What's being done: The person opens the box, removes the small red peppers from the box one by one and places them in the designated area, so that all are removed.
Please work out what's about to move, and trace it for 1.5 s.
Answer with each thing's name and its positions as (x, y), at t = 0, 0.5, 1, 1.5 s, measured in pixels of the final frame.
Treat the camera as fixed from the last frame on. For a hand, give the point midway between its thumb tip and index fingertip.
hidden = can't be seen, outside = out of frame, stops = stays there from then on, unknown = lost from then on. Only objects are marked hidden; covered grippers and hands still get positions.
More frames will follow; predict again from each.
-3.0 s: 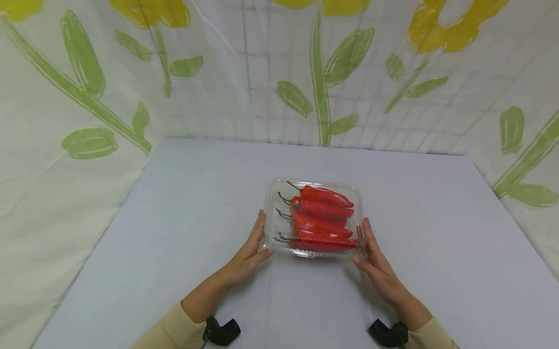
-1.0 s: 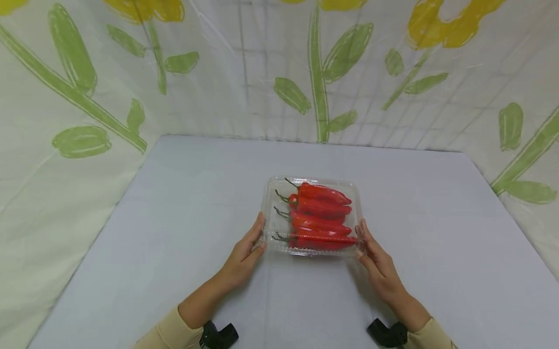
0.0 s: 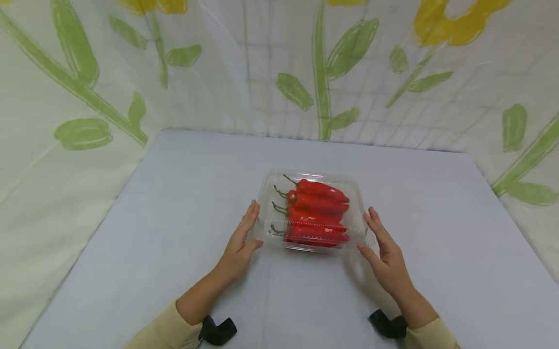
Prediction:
clear plastic clamshell box: (312, 210) (312, 204) (310, 194) (307, 192)
left hand: (255, 222) (256, 189) (261, 171) (261, 162)
right hand: (359, 230) (364, 197) (355, 178) (345, 168)

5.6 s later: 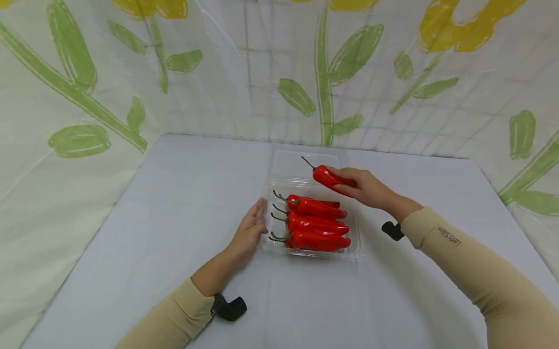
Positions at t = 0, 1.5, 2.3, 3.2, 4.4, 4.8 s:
red pepper: (333, 179) (369, 165) (359, 171) stops
right hand: (329, 179) (367, 156) (362, 164) (366, 161) (328, 186) (317, 202)

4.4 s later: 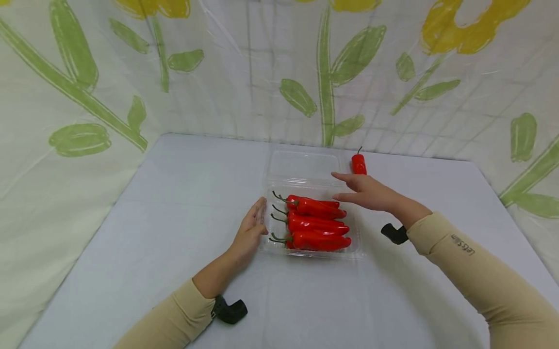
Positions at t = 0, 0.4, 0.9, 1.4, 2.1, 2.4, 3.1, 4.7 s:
red pepper: (320, 208) (320, 208) (318, 207) (316, 206) (316, 202) (318, 202) (330, 195) (384, 172)
right hand: (330, 187) (318, 203) (313, 210) (308, 210) (310, 207) (312, 205) (323, 195) (385, 166)

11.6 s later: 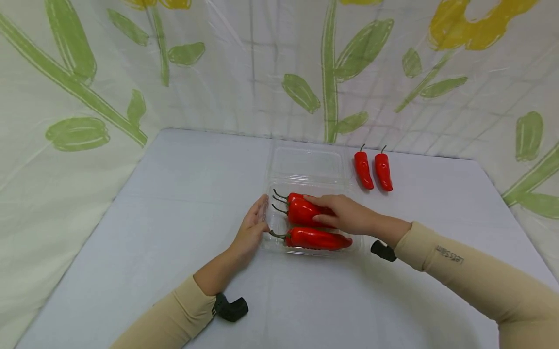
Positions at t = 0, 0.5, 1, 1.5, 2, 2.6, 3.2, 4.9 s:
red pepper: (316, 213) (324, 211) (342, 202) (359, 196) (380, 191) (403, 182) (416, 169) (404, 173)
right hand: (306, 212) (318, 207) (338, 198) (360, 191) (381, 186) (405, 174) (415, 158) (411, 170)

